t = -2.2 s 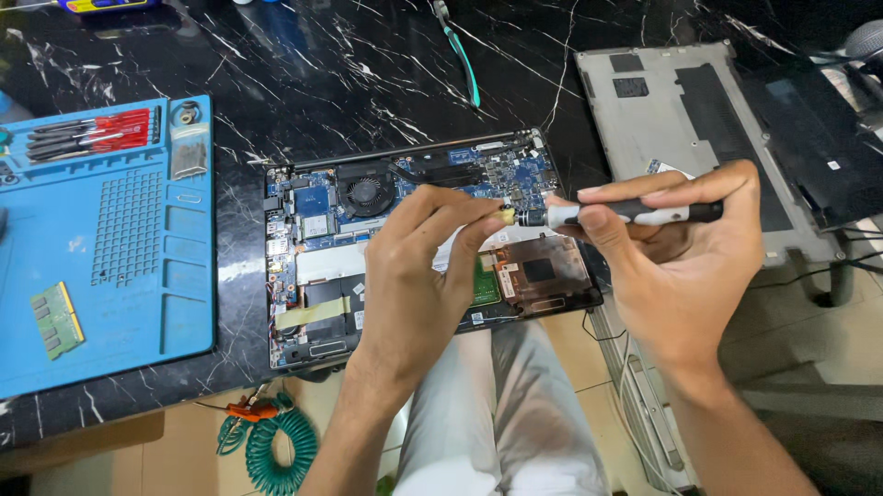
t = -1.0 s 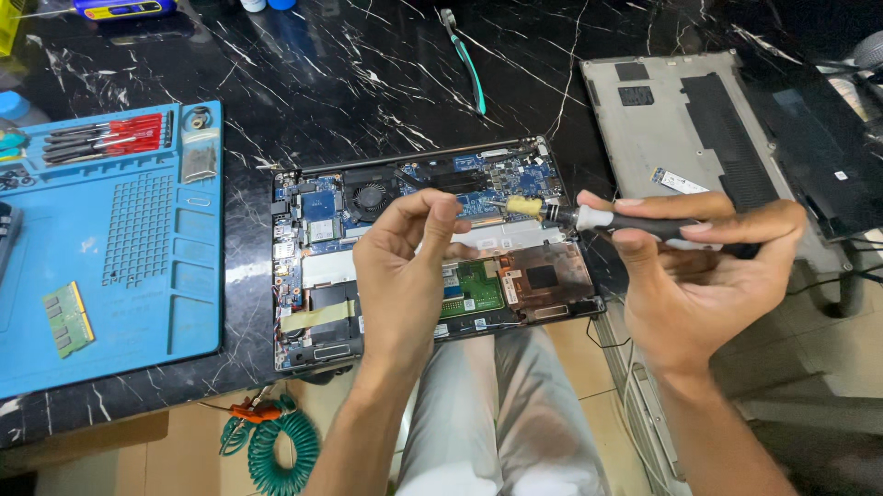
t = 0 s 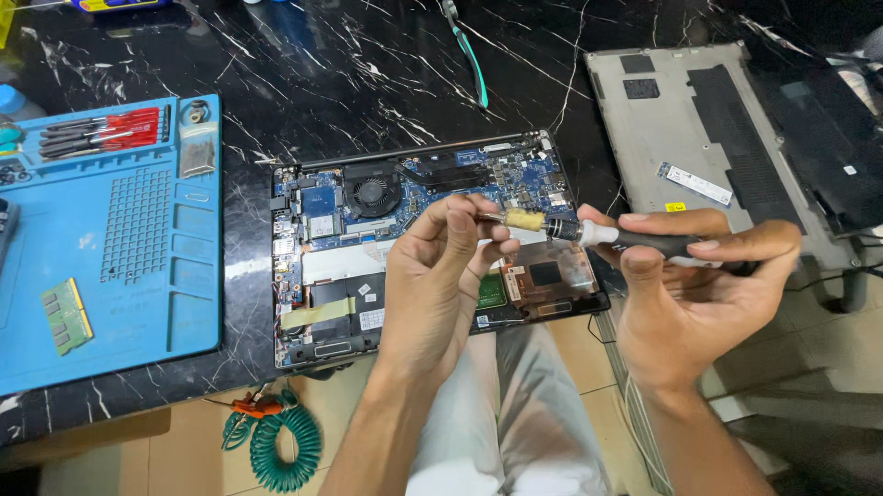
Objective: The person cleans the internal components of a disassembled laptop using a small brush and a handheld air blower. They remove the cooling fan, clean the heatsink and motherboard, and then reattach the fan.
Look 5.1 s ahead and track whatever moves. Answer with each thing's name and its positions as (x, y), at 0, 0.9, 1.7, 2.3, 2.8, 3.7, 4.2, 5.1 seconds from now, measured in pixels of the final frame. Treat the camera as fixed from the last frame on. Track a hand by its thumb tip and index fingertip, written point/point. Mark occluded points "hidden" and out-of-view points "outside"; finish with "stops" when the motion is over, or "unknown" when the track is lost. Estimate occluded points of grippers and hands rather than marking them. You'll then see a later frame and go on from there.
black and white precision screwdriver: (621, 238) (593, 243) (579, 240) (588, 230) (635, 167) (543, 67) (541, 73) (497, 73)
left hand: (461, 214)/(483, 218) (453, 216)/(472, 219) (462, 225)/(465, 219) (488, 236)/(493, 221) (484, 219)/(467, 172) (495, 211)/(466, 187) (493, 217)/(468, 187) (489, 217)/(467, 192)
right hand: (638, 250)/(706, 245) (607, 255)/(672, 258) (605, 244)/(648, 246) (630, 233)/(656, 235) (668, 158)/(712, 147) (528, 77)/outside (519, 84)/(550, 22) (475, 119)/(484, 44)

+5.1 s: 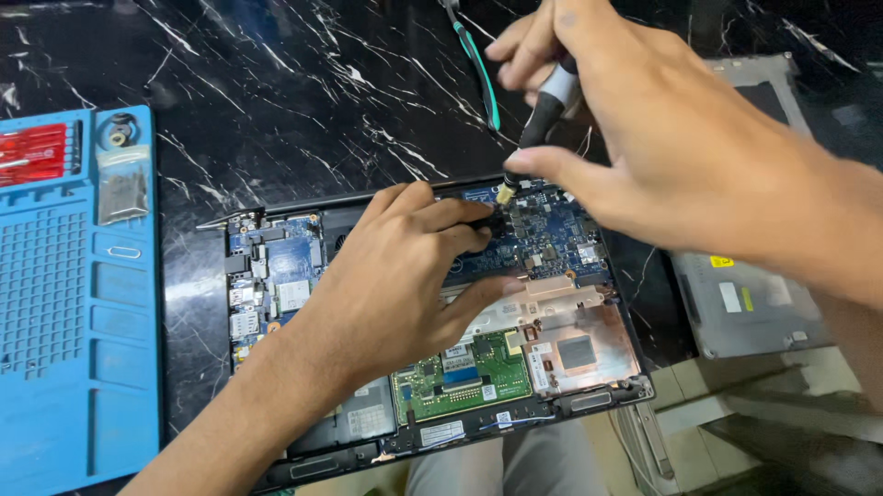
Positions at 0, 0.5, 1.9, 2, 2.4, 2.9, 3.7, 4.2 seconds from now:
black and white precision screwdriver: (545, 113) (537, 119) (541, 118) (542, 119) (720, 206) (772, 387) (810, 429) (799, 456)
left hand: (518, 290)/(484, 245) (520, 290)/(488, 244) (526, 314)/(486, 229) (526, 320)/(486, 227) (471, 314)/(450, 226) (633, 412)/(655, 420) (527, 375)/(539, 372) (543, 395)/(552, 391)
right hand: (508, 170)/(530, 74) (507, 179)/(520, 80) (510, 144)/(541, 100) (494, 157)/(553, 90) (725, 191)/(822, 166) (795, 394)/outside (851, 452)/outside (848, 495)/outside

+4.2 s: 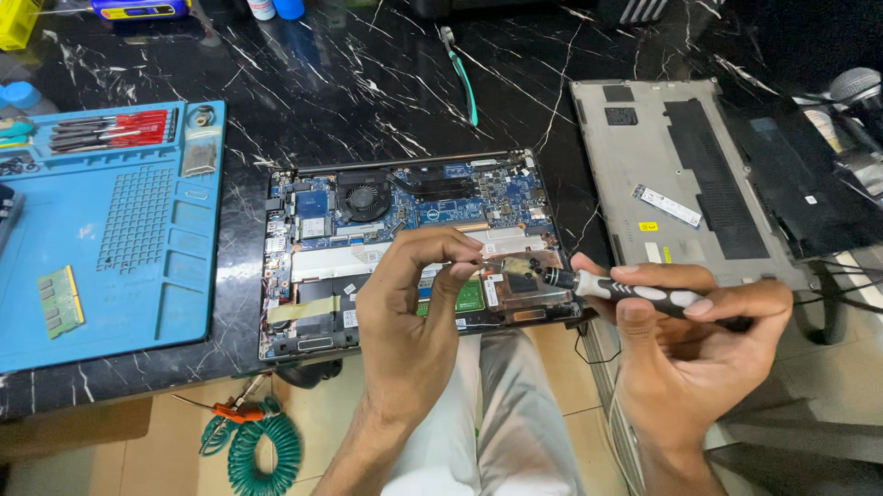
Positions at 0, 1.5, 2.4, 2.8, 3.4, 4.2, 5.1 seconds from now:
black and white precision screwdriver: (618, 291) (588, 301) (574, 209) (461, 116) (451, 124) (412, 130) (413, 129)
left hand: (460, 255)/(468, 256) (453, 281)/(462, 276) (423, 254)/(402, 190) (421, 248)/(402, 186) (431, 248)/(409, 194) (349, 213)/(353, 172) (335, 242)/(383, 193)
right hand: (637, 303)/(707, 310) (614, 311)/(684, 316) (594, 203)/(645, 193) (440, 127)/(468, 91) (429, 136)/(452, 102) (395, 153)/(402, 120) (411, 123)/(413, 106)

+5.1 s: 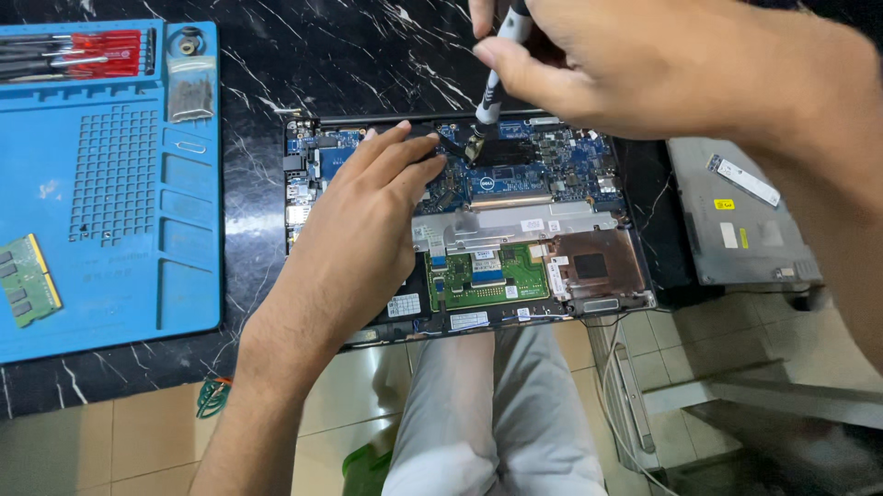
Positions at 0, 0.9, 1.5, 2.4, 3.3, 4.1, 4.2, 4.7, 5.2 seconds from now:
black and white precision screwdriver: (499, 69) (504, 70) (491, 71) (509, 65) (511, 75) (729, 221) (728, 222) (781, 212) (788, 245)
left hand: (378, 211)/(439, 151) (403, 208)/(454, 141) (404, 206)/(456, 142) (402, 207)/(456, 142) (404, 205)/(457, 140) (611, 257)/(634, 241) (630, 260)/(649, 237) (632, 233)/(659, 226) (593, 206)/(594, 199)
right hand: (501, 60)/(501, 36) (489, 114)/(480, 88) (457, 100)/(475, 55) (459, 101)/(511, 53) (479, 109)/(503, 56) (756, 191)/(787, 206) (760, 188)/(793, 206) (791, 189)/(830, 193) (850, 250)/(882, 244)

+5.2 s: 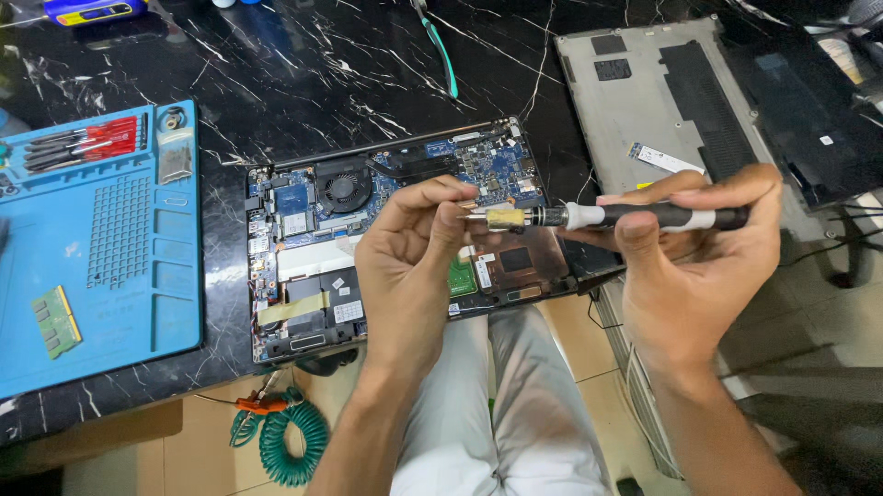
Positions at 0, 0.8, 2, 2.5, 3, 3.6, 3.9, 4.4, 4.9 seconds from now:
black and white precision screwdriver: (607, 216) (542, 224) (313, 132) (301, 137) (274, 145) (273, 148) (282, 137) (266, 143) (319, 147)
left hand: (451, 206)/(459, 200) (401, 226)/(416, 213) (331, 236)/(306, 200) (330, 237)/(306, 202) (328, 236)/(306, 204) (333, 237)/(308, 199) (331, 238)/(292, 192) (334, 240)/(262, 179) (296, 227)/(267, 193)
right hand: (634, 213)/(692, 205) (561, 230)/(629, 220) (295, 151)/(292, 64) (284, 157)/(276, 77) (248, 170)/(254, 135) (245, 172)/(248, 125) (261, 168)/(249, 118) (261, 180)/(236, 124) (303, 149)/(329, 119)

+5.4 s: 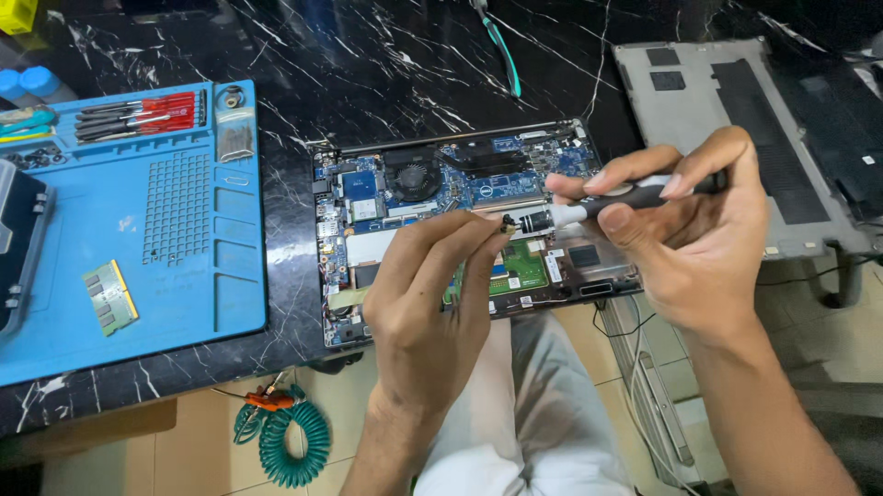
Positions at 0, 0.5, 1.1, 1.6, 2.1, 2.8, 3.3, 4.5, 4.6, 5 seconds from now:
black and white precision screwdriver: (600, 204) (670, 216) (700, 225) (696, 221) (649, 175) (482, 77) (476, 79) (440, 78) stops
left hand: (491, 236)/(494, 227) (541, 222)/(543, 214) (544, 218)/(554, 214) (538, 219)/(548, 218) (493, 214)/(502, 178) (467, 216)/(435, 180) stops
right hand: (612, 210)/(673, 191) (684, 222)/(756, 218) (742, 234)/(820, 234) (730, 231)/(805, 224) (685, 168)/(746, 155) (463, 83)/(476, 26) (455, 84)/(456, 29) (400, 109)/(444, 54) (403, 77)/(451, 57) (418, 79)/(429, 58)

